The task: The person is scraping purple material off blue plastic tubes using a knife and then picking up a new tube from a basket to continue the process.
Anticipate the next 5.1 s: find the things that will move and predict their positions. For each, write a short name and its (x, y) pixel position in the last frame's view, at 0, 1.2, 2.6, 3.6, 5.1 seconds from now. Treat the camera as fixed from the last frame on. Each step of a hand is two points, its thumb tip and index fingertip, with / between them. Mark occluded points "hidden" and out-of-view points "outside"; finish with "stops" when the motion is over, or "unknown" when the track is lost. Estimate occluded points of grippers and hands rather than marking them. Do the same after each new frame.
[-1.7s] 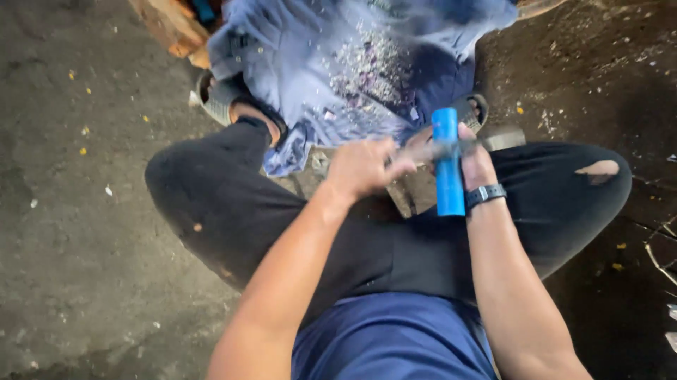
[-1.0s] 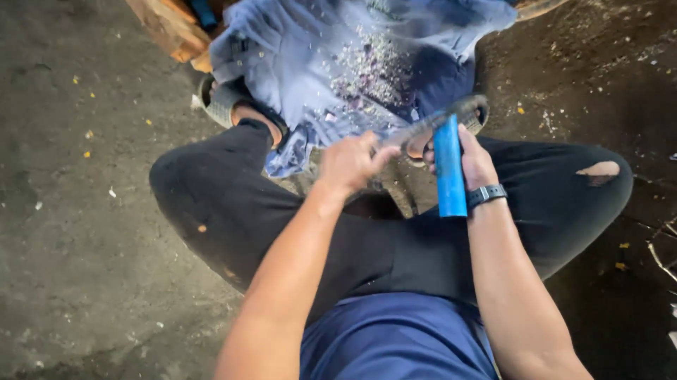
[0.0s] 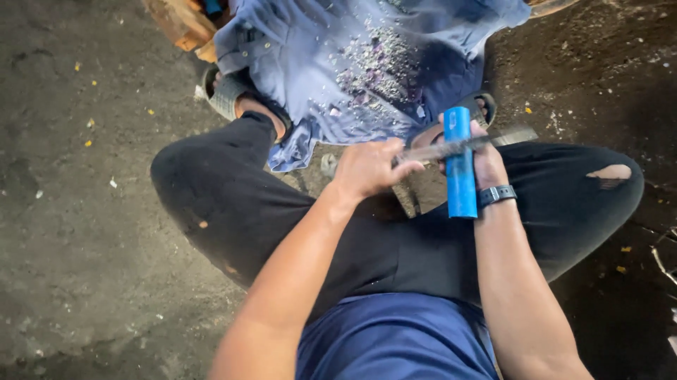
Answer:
long knife: (453, 149) (380, 115) (360, 75) (377, 34) (475, 160)
blue plastic tube: (459, 163) (450, 128) hidden hidden hidden
blue plastic tube: hidden hidden hidden (507, 64) (452, 164)
left hand: (422, 165)/(395, 157) (372, 142)/(352, 149) (366, 95)/(370, 102) (388, 79)/(373, 82) (436, 174)/(404, 155)
right hand: (468, 121)/(441, 126) (452, 114)/(437, 121) (467, 12)/(452, 22) outside (451, 119)/(434, 129)

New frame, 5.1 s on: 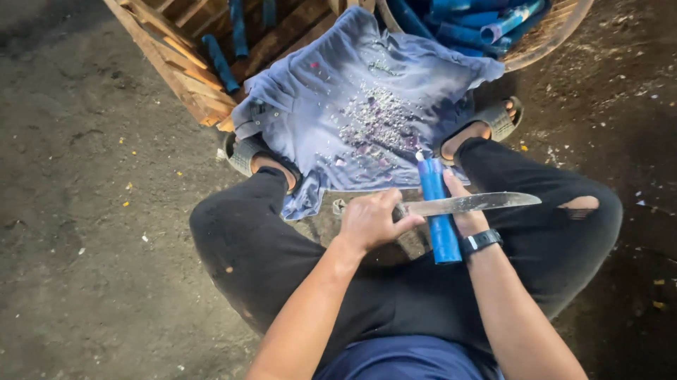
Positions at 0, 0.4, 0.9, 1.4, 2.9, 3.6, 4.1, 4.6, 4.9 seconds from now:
long knife: (457, 205) (441, 193) (411, 167) (433, 181) (415, 172) (422, 168) (434, 183) (422, 172) (416, 167)
left hand: (422, 220)/(394, 204) (418, 210)/(388, 203) (398, 186)/(375, 193) (413, 199)/(387, 193) (405, 193)/(381, 195) (403, 194)/(378, 192) (411, 199)/(387, 198) (404, 196)/(379, 194) (397, 192)/(375, 190)
right hand: (432, 170)/(420, 178) (442, 170)/(437, 185) (444, 164)/(427, 180) (437, 165)/(434, 181) (444, 167)/(427, 187) (441, 166)/(433, 182) (449, 171)/(426, 189) (452, 162)/(429, 189) (449, 166)/(427, 183)

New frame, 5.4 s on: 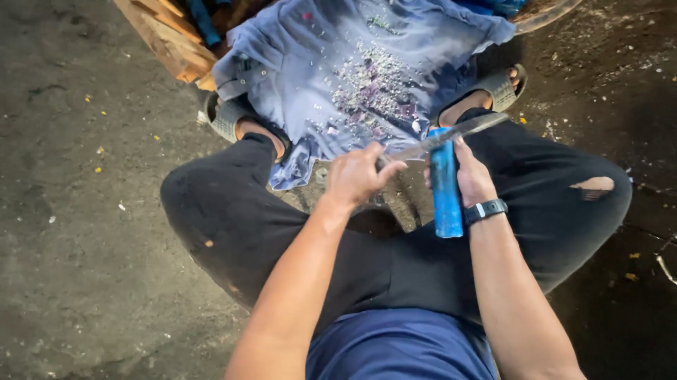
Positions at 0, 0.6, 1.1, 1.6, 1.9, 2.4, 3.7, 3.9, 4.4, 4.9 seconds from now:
long knife: (434, 141) (434, 140) (434, 140) (446, 151) (436, 142) (440, 154) (440, 150) (433, 140) (435, 147) (440, 152)
right hand: (451, 132)/(431, 155) (449, 132)/(427, 155) (445, 128)/(431, 156) (444, 132)/(436, 149) (445, 138)/(435, 156) (452, 131)/(433, 154) (452, 127)/(428, 149) (449, 127)/(427, 142) (441, 132)/(432, 152) (440, 128)/(434, 151)

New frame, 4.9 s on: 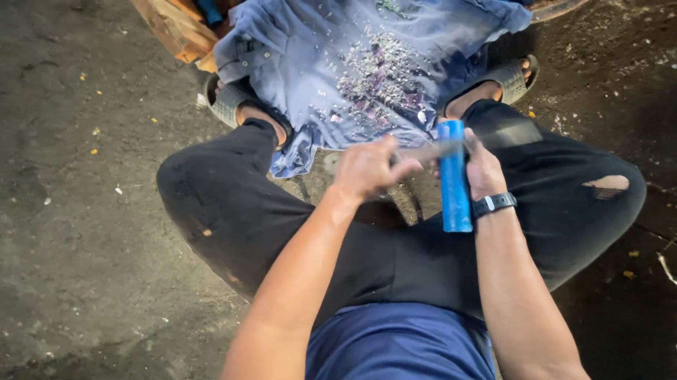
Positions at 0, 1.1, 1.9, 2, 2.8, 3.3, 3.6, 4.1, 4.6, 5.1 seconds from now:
long knife: (451, 147) (454, 149) (393, 91) (379, 79) (488, 185) (405, 122) (473, 174) (438, 125) (466, 165) (429, 117)
blue plastic tube: (454, 176) (455, 177) (457, 124) (439, 129) (448, 187) (451, 198) (449, 186) (448, 187) (447, 187) (453, 190)
left hand: (423, 169)/(393, 158) (425, 170)/(397, 159) (386, 124)/(385, 143) (372, 110)/(377, 130) (441, 201)/(416, 172) (400, 143)/(374, 154) (433, 187)/(404, 169) (416, 154)/(386, 153) (428, 180)/(402, 163) (408, 145)/(378, 148)
right hand: (452, 121)/(444, 145) (460, 115)/(444, 139) (506, 122)/(503, 109) (478, 144)/(479, 121) (458, 148)/(441, 142) (457, 151)/(425, 178) (456, 143)/(436, 157) (456, 148)/(431, 161) (457, 152)/(439, 154) (458, 140)/(429, 165)

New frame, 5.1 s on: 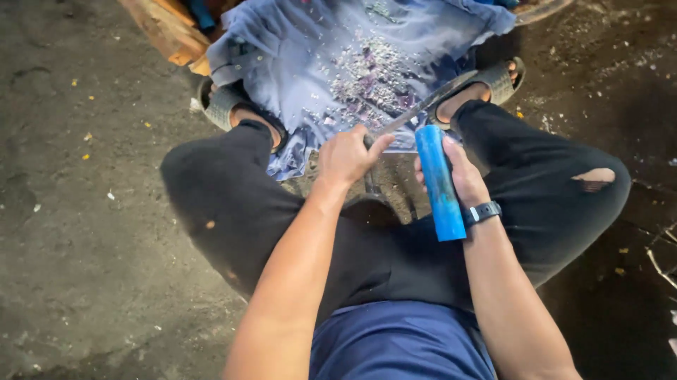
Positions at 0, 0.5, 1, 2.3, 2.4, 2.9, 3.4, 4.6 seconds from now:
long knife: (413, 113) (428, 106) (460, 197) (446, 153) (442, 164) (438, 133) (443, 157) (453, 174)
blue plastic tube: (440, 184) (453, 199) (440, 198) (441, 182) (433, 184) (440, 183) (435, 184) (443, 183)
left hand: (394, 141)/(365, 146) (410, 158)/(393, 137) (385, 209)/(386, 169) (384, 172)/(380, 147) (381, 180)/(378, 152) (385, 157)/(372, 137) (385, 165)/(379, 152) (395, 182)/(387, 157)
right hand: (442, 134)/(415, 160) (475, 159)/(450, 171) (461, 152)/(431, 165) (455, 139)/(429, 151) (448, 138)/(427, 140) (450, 139)/(427, 149) (448, 140)/(431, 143) (448, 135)/(427, 152)

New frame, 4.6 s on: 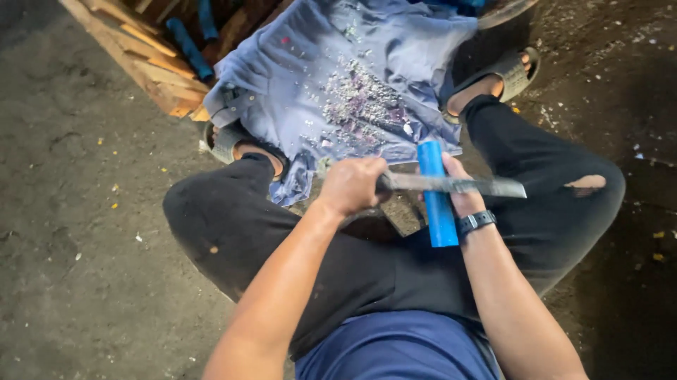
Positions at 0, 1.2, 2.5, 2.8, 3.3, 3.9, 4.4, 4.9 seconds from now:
long knife: (444, 185) (425, 148) (446, 187) (443, 186) (426, 152) (438, 171) (415, 135) (440, 176)
left hand: (389, 198)/(378, 175) (375, 175)/(363, 159) (388, 191)/(379, 176) (385, 196)/(379, 177) (374, 181)/(363, 164) (381, 185)/(376, 169) (376, 171)/(357, 155) (379, 194)/(374, 172)

